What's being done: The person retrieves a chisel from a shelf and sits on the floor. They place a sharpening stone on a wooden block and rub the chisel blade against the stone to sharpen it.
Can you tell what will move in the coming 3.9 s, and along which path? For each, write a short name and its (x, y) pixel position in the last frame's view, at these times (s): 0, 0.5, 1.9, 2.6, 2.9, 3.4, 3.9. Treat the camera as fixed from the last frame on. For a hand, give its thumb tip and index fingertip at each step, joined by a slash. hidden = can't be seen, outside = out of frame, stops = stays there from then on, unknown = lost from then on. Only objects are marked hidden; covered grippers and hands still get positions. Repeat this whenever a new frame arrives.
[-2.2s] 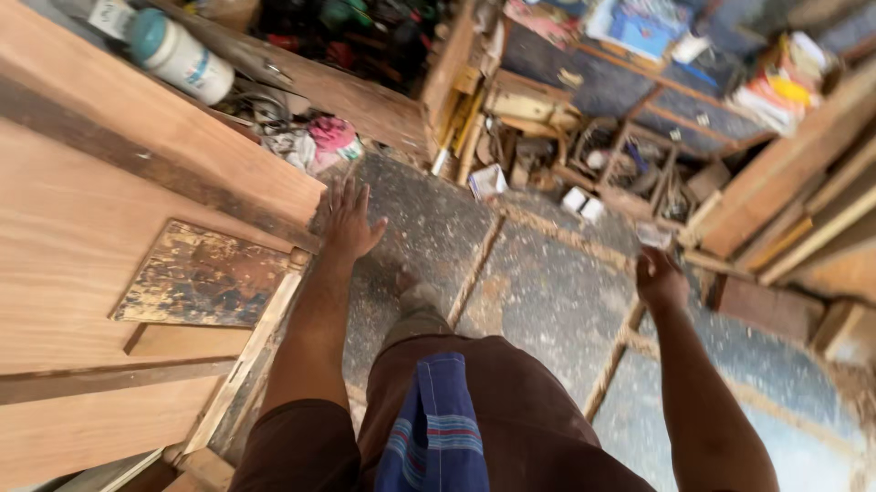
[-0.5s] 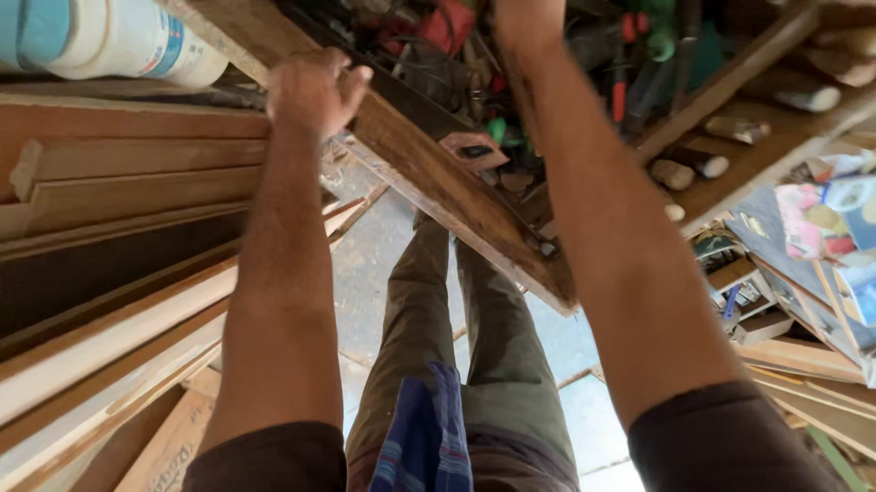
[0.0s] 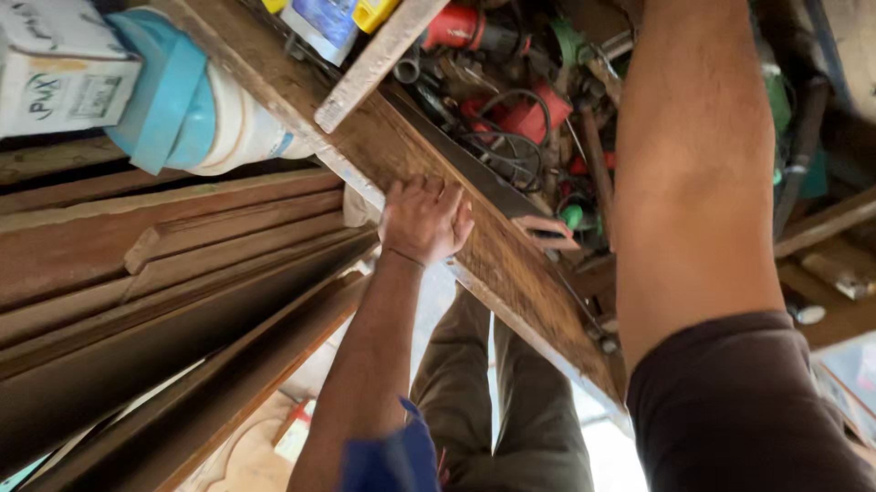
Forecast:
left hand: (464, 206)/(452, 191) (445, 202)/(436, 181) (651, 372)/(643, 340) (591, 299)/(592, 265) (582, 319)/(566, 280) (572, 309)/(560, 302) (575, 314)/(567, 303)

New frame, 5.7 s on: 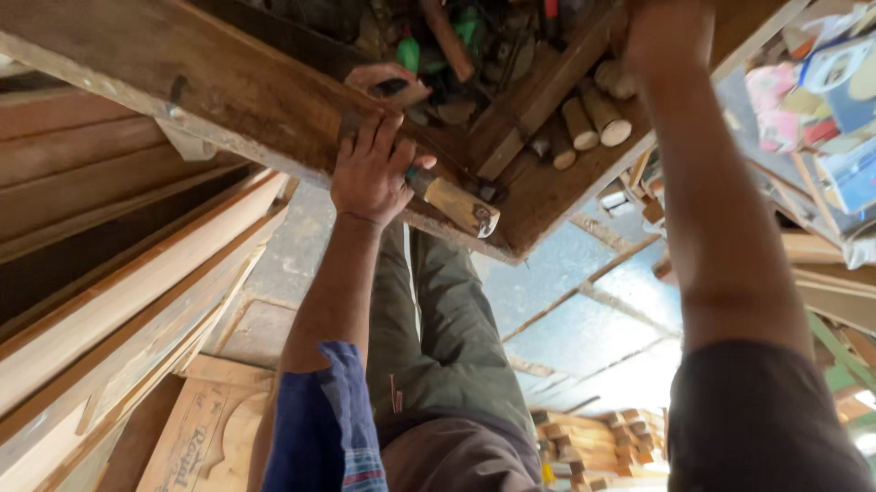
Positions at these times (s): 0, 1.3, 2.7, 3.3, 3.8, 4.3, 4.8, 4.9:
wide chisel with blue neck and wooden handle: (427, 184) (489, 388) outside (478, 490) outside outside (478, 457) (475, 446)
left hand: (427, 157)/(404, 149) (472, 324)/(505, 329) outside (523, 487)/(522, 476) (500, 474)/(492, 467) (502, 473)/(497, 470) (494, 449)/(495, 445) (501, 422)/(502, 420)
right hand: (621, 11)/(623, 6) (517, 307)/(470, 291) outside/(489, 491) (475, 473)/(471, 470) (475, 479)/(469, 471) outside/(477, 489) (482, 454)/(479, 444) (476, 441)/(476, 434)

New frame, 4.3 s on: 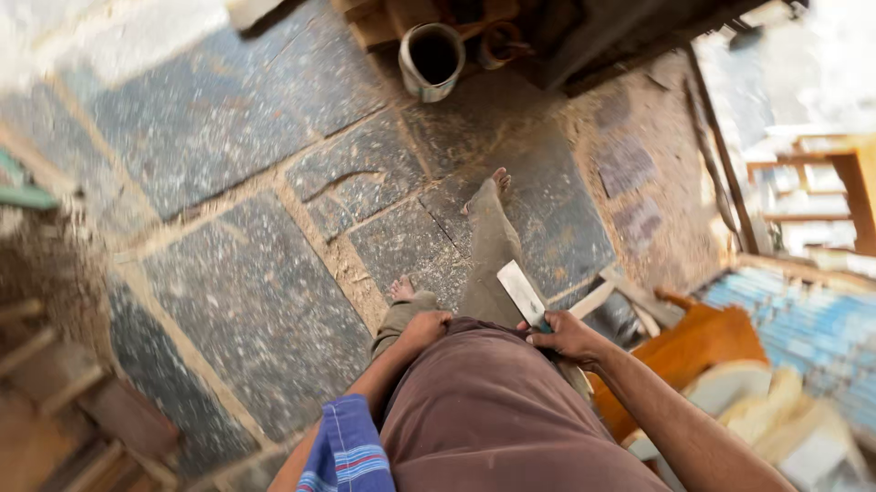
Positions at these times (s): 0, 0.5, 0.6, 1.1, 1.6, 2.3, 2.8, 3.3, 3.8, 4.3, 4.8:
wide chisel with blue neck and wooden handle: (539, 321) (513, 186) (510, 173) (512, 170) (493, 116) (530, 184) (538, 174) stops
recessed wooden stone holder block: hidden hidden hidden hidden hidden (561, 33) (561, 33) (561, 33) (561, 33) (561, 33) (548, 72)
long grey metal bars: (578, 60) (578, 60) (578, 60) (578, 60) (578, 60) (578, 60) (578, 60) (578, 60) (601, 53) (578, 69) (578, 69)
left hand: (452, 324)/(459, 320) (469, 202)/(468, 185) (438, 177)/(436, 158) (351, 188)/(327, 195) (353, 180)/(330, 184) (503, 202)/(500, 193) (483, 203)/(477, 192) (511, 124)/(512, 119) (523, 127)/(524, 124) (530, 143)/(533, 139) (531, 140)/(533, 137)
right hand: (524, 331)/(522, 322) (501, 199)/(500, 192) (503, 189)/(499, 179) (511, 178)/(517, 176) (496, 122)/(494, 117) (524, 173)/(534, 178) (531, 169)/(541, 175) (547, 133)/(570, 127) (648, 23)/(674, 21) (593, 28)/(603, 19) unknown

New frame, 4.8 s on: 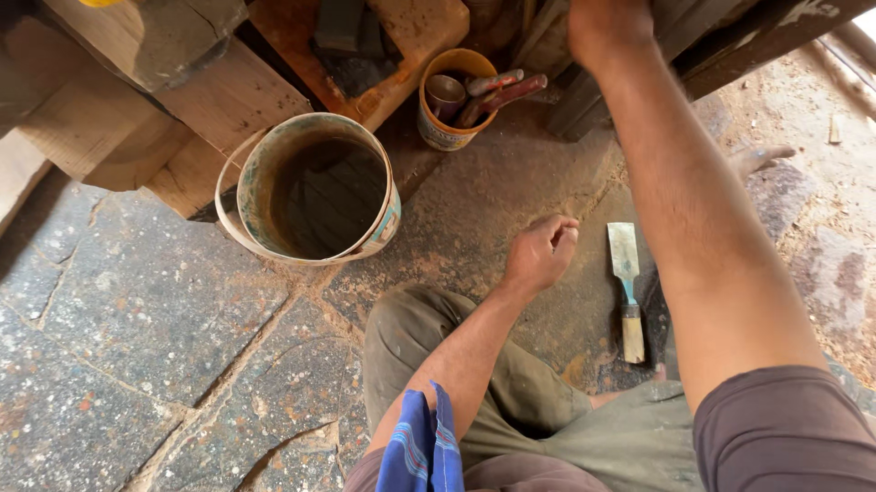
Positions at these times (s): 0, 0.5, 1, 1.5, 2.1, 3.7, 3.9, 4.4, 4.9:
recessed wooden stone holder block: (558, 99) (574, 193) (626, 297) stops
long grey wooden block: hidden hidden hidden hidden hidden (598, 100) (608, 142) (586, 138) (589, 164)
long grey metal bars: (637, 61) (637, 61) outside outside (522, 92) stops
left hand: (572, 230)/(571, 222) (523, 206)/(522, 198) (549, 211)/(549, 201) (563, 220)/(562, 210) (614, 104)/(607, 67) (548, 246)/(548, 240) (544, 246)/(544, 239) (540, 251)/(539, 241) (549, 256)/(546, 248)

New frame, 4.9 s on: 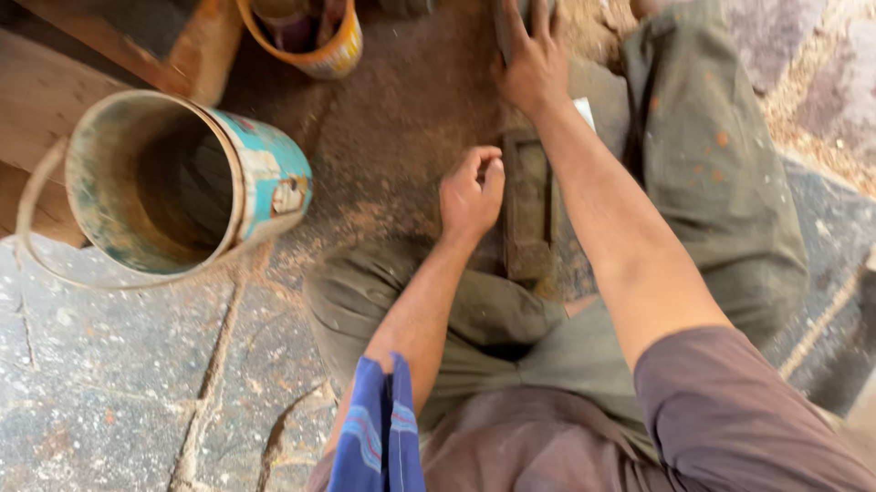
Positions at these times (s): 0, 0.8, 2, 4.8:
recessed wooden stone holder block: (527, 205) (565, 196) (609, 226) hidden
long grey wooden block: (523, 27) (554, 62) stops
rectangular dark sharpening stone: outside outside hidden (201, 7)
left hand: (496, 162)/(493, 151) (519, 159)/(497, 125) (499, 208)/(542, 155) (369, 80)/(361, 64)
right hand: (491, 48)/outside (547, 167)/(558, 150) (550, 214)/(567, 148) (303, 47)/outside

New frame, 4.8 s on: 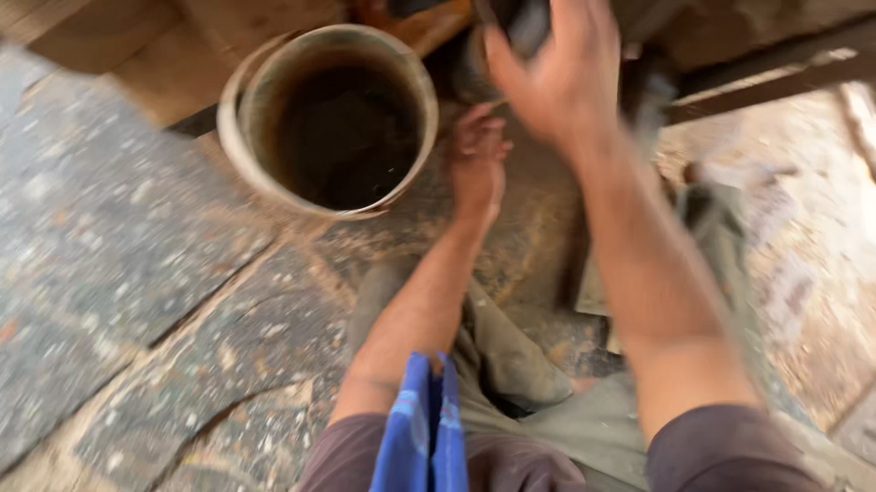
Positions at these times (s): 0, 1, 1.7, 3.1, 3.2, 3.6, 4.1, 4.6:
rectangular dark sharpening stone: (520, 25) (610, 242) (617, 245) (617, 245) (617, 245) (617, 245) (597, 232) (595, 232)
small dark sharpening stone piece: hidden (615, 260) (597, 289) (581, 274) (580, 272) (571, 265) stops
left hand: (495, 125)/(491, 110) (575, 217)/(578, 203) (579, 272)/(585, 256) (565, 268)/(565, 256) (566, 268)/(566, 256) (545, 267)/(543, 255) (571, 236)/(584, 219) (576, 240)/(585, 226)
right hand: (534, 87)/(572, 32) (603, 254)/(627, 242) (589, 295)/(622, 285) (568, 287)/(606, 280) (567, 284)/(606, 277) (555, 280)/(596, 273) (548, 281)/(587, 268) (553, 281)/(579, 269)

